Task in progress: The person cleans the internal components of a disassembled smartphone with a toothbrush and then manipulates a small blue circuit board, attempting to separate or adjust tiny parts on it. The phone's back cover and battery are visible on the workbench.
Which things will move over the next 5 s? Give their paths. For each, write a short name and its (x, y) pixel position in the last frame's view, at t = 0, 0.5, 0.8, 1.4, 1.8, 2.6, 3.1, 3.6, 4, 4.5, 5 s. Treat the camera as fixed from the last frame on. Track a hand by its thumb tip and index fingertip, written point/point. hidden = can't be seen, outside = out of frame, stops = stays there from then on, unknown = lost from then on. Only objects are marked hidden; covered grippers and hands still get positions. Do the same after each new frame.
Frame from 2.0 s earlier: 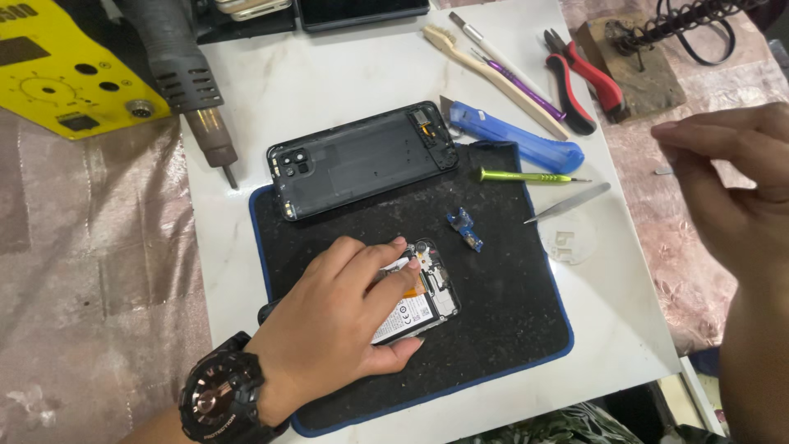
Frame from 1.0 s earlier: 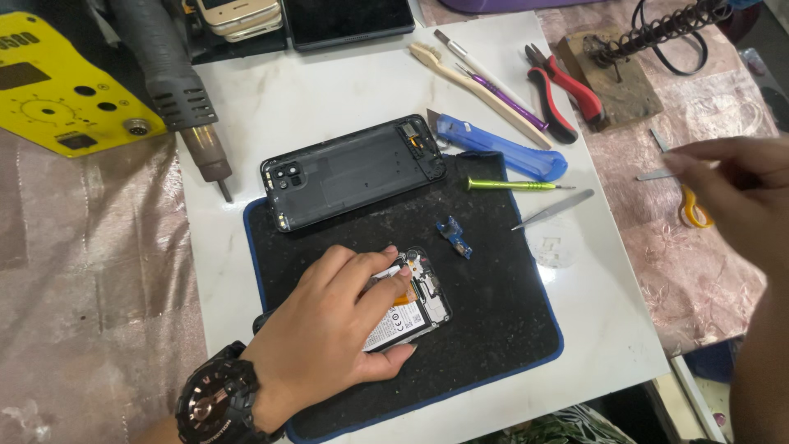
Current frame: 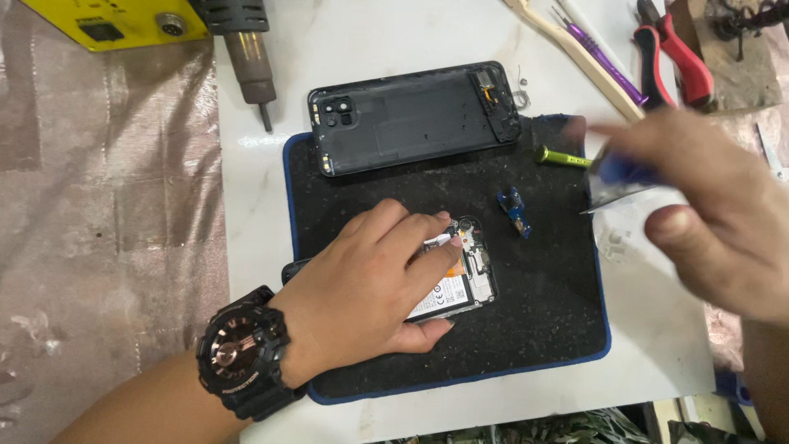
blue utility knife: (631, 170) (582, 228) (575, 226) (576, 223) (577, 222) (579, 223) (582, 223) (580, 221) (586, 221) (590, 219) (588, 227)
right hand: (628, 206)/(592, 156) (507, 257)/(509, 237) (504, 254)/(509, 242) (504, 258)/(506, 243) (504, 259)/(514, 249) (505, 256)/(527, 248) (503, 260)/(529, 253) (505, 259)/(519, 248) (504, 264)/(513, 251) (507, 270)/(507, 252) (510, 272)/(510, 257)

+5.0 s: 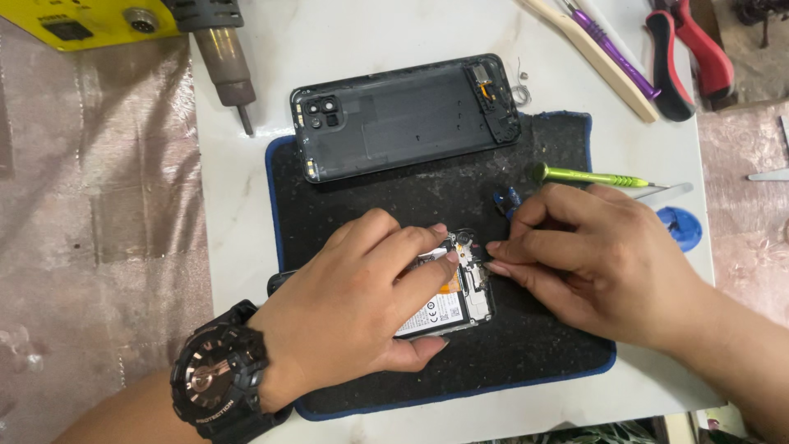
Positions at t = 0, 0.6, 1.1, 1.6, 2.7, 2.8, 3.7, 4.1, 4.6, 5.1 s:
blue utility knife: (589, 243) (589, 245) (594, 239) (592, 249) (592, 248) (593, 250) (595, 231) (598, 237) (674, 258) (627, 226)
right hand: (506, 279)/(507, 264) (503, 266)/(515, 256) (503, 277)/(505, 257) (503, 267)/(514, 261) (502, 268)/(510, 256) (502, 266)/(513, 260) (511, 272)/(514, 251) (510, 280)/(514, 262) (588, 280)/(577, 261) (654, 83)/(644, 70)

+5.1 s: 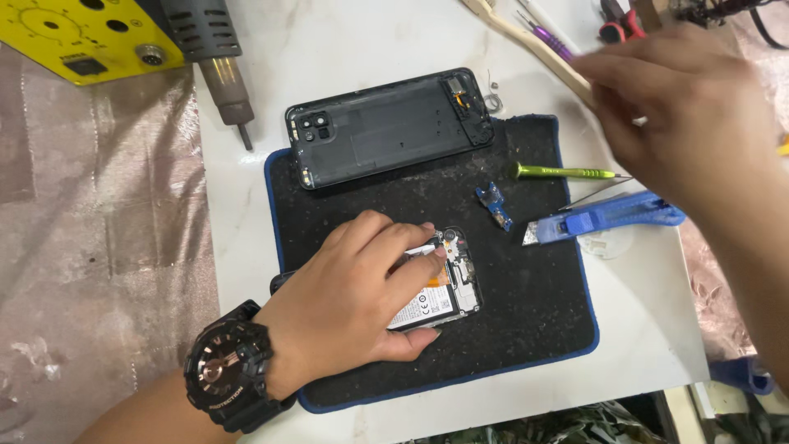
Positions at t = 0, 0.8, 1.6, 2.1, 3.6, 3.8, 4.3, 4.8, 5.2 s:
cream toothbrush: (547, 58) (540, 275) (570, 243) (554, 251) (536, 285) (542, 282) (569, 270) (575, 284) (566, 270)
right hand: (609, 84)/(599, 73) (541, 287)/(506, 264) (572, 259)/(549, 232) (565, 261)/(559, 239) (520, 281)/(528, 256) (536, 306)/(555, 271) (583, 291)/(521, 262) (581, 296)/(520, 258) (573, 303)/(508, 263)

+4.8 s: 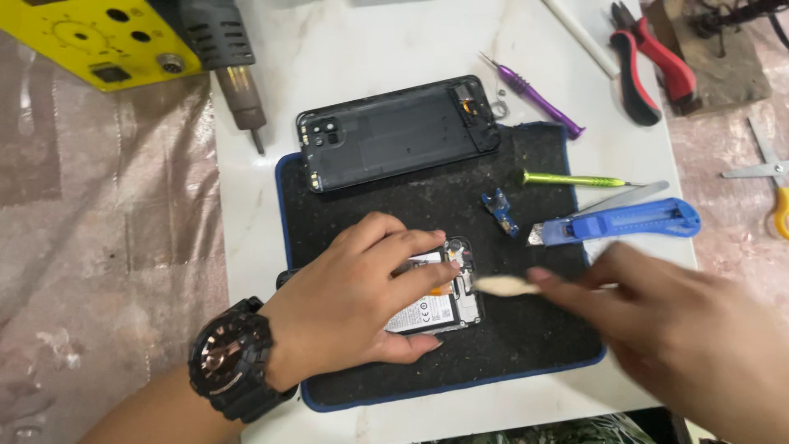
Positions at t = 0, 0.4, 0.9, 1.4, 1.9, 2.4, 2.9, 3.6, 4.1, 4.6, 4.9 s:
cream toothbrush: (586, 287) (577, 273) (564, 275) (572, 290) (622, 276) (585, 302) (576, 305) (616, 283) (573, 339) (543, 352) (535, 362)
opened smartphone with exposed battery: (411, 296) (415, 296) (415, 292) (415, 289) (418, 289) (412, 290) (410, 290) (412, 289) (411, 272) stops
left hand: (432, 346)/(452, 269) (427, 350)/(445, 263) (430, 344)/(443, 260) (430, 338)/(448, 252) (435, 335)/(453, 257) (431, 341)/(452, 254) (430, 339)/(452, 252) (431, 338)/(450, 251) (438, 313)/(444, 230) stops
right hand: (593, 302)/(531, 261) (585, 308)/(518, 266) (589, 312)/(526, 263) (601, 320)/(547, 292) (643, 304)/(594, 275) (588, 343)/(524, 301) (591, 336)/(524, 302) (635, 312)/(582, 268) (595, 374)/(560, 313) (536, 360)/(508, 295) (540, 388)/(503, 342)

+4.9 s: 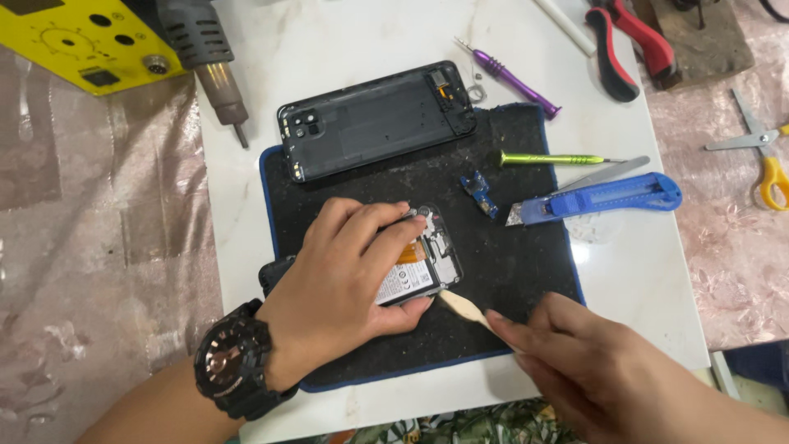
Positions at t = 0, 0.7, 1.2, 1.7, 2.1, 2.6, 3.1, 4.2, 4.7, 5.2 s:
cream toothbrush: (524, 352) (566, 317) (541, 291) (568, 272) (578, 307) (595, 321) (560, 274) (545, 294) (544, 304) (543, 282)
opened smartphone with exposed battery: (391, 269) (392, 267) (391, 267) (390, 268) (390, 268) (395, 285) (396, 277) (396, 282) (392, 287) (389, 287)
left hand: (420, 306)/(419, 222) (420, 307)/(419, 224) (421, 307)/(421, 223) (418, 311)/(417, 225) (419, 314)/(420, 227) (425, 336)/(431, 244) (428, 329)/(435, 245) (425, 335)/(447, 237) (425, 338)/(430, 229) (423, 335)/(427, 219)
right hand: (530, 376)/(492, 332) (570, 346)/(533, 295) (568, 337)/(515, 272) (578, 316)/(531, 252) (590, 327)/(549, 276) (597, 346)/(570, 298) (567, 306)/(533, 252) (576, 336)/(518, 287) (572, 337)/(505, 287) (555, 315)/(496, 265)

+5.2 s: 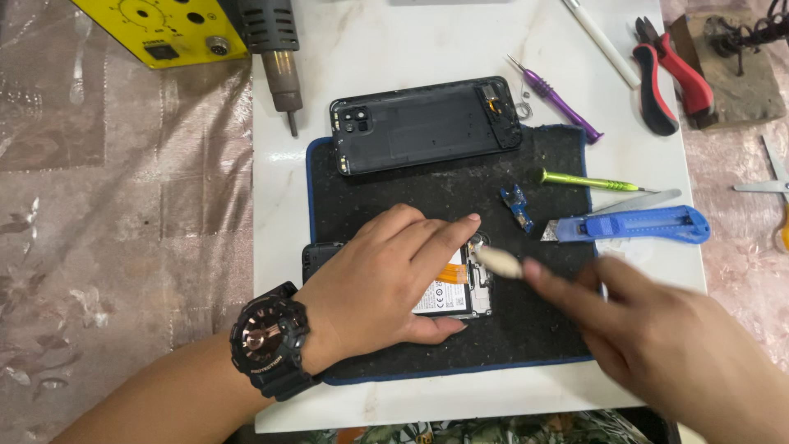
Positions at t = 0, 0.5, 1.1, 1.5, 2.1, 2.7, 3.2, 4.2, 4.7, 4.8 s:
blue utility knife: (627, 226) (627, 226) (627, 226) (627, 226) (627, 226) (627, 226) (627, 226) (595, 226) (602, 234) (597, 236)
cream toothbrush: (570, 291) (619, 238) (589, 236) (561, 270) (658, 153) (636, 160) (629, 163) stops
small blue circuit board: (517, 207) (517, 207) (517, 207) (517, 207) (517, 207) (517, 207) (546, 199) (427, 277) (439, 272) (436, 270)
opened smartphone with exposed battery: (427, 280) (427, 278) (429, 280) (429, 280) (432, 275) (431, 274) (386, 238) (320, 224) stops
left hand: (455, 330)/(472, 217) (452, 334)/(466, 216) (458, 333)/(458, 205) (459, 337)/(459, 195) (463, 331)/(464, 192) (455, 330)/(471, 198) (414, 286)/(435, 154) (429, 302)/(439, 242) (428, 298)/(438, 252) (428, 297)/(438, 253)
right hand: (579, 325)/(524, 272) (615, 274)/(581, 225) (590, 275)/(549, 222) (575, 296)/(525, 242) (650, 175)/(649, 139) (625, 170)/(611, 148) (579, 219)/(561, 191) (546, 265)/(524, 236) (527, 279)/(497, 253) (520, 287)/(491, 258)

